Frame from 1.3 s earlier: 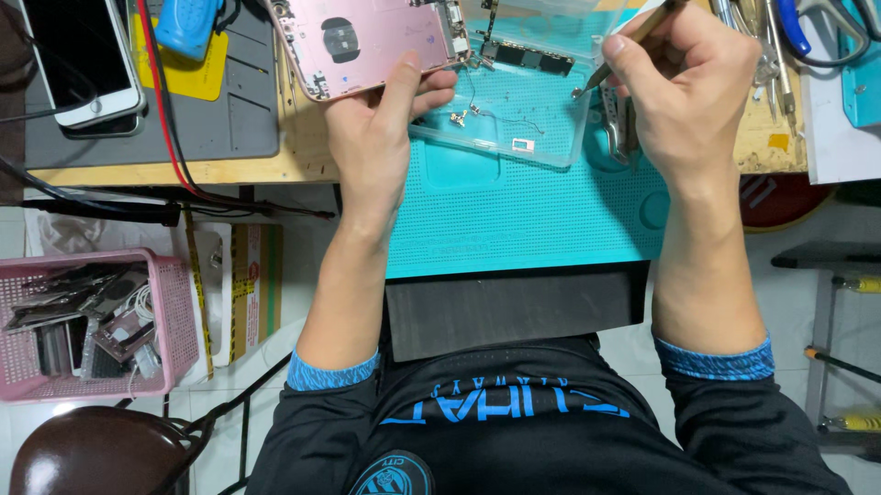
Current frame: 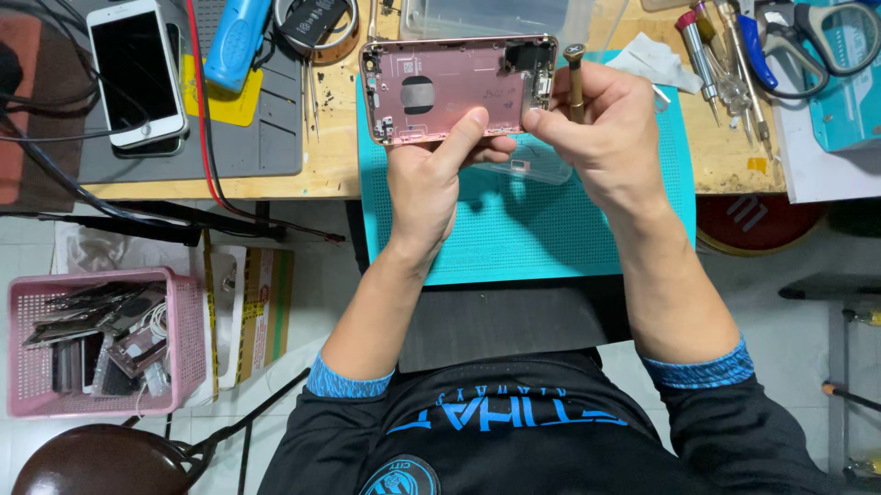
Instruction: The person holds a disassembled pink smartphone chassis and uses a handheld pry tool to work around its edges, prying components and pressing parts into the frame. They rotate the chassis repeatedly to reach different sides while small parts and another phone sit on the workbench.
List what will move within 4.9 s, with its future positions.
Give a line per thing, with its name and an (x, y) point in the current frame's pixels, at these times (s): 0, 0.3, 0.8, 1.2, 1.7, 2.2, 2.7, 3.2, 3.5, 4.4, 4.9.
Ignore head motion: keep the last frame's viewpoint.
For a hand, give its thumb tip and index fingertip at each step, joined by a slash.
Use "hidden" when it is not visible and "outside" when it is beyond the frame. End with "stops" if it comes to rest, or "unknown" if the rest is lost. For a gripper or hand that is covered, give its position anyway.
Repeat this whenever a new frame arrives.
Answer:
pink smartphone chassis: (458, 89) (457, 86) (318, 60) (334, 71) (345, 76) (360, 77) (343, 82) (356, 66) (392, 58) (466, 71) (464, 76)
brass-colored precision screwdriver: (575, 91) (578, 87) (580, 69) (490, 81) (508, 46) (527, 54) (513, 64) (594, 38) (620, 36) (601, 80) (599, 89)
left hand: (474, 114)/(488, 103) (474, 112)/(487, 102) (312, 80)/(320, 58) (327, 89)/(330, 67) (339, 95)/(344, 74) (362, 95)/(356, 74) (350, 95)/(349, 72) (348, 82)/(288, 41) (388, 68)/(380, 26) (501, 110)/(494, 91) (498, 116)/(493, 98)
right hand: (527, 113)/(535, 99) (533, 110)/(542, 98) (550, 78)/(544, 73) (496, 100)/(465, 65) (516, 50)/(514, 41) (541, 28)/(519, 54) (505, 54)/(498, 69) (574, 45)/(573, 41) (602, 38)/(605, 25) (584, 89)/(596, 61) (578, 99)/(592, 75)

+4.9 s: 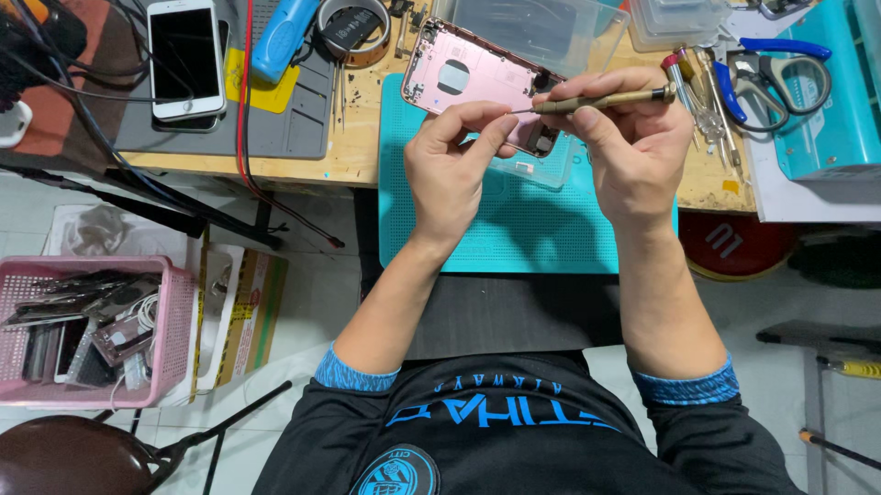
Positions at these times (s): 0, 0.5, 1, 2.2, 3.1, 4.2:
pink smartphone chassis: (482, 87) (482, 87) (483, 88) (479, 90) (480, 91) (445, 82)
brass-colored precision screwdriver: (597, 102) (599, 103) (595, 100) (598, 102) (598, 103) (596, 128)
left hand: (509, 123)/(506, 107) (508, 125)/(507, 109) (508, 127)/(508, 112) (505, 129)/(503, 110) (506, 130)/(505, 111) (469, 114)/(461, 83)
right hand: (580, 109)/(592, 89) (583, 110)/(593, 90) (579, 106)/(587, 91) (584, 106)/(592, 90) (585, 107)/(593, 89) (570, 130)/(589, 117)

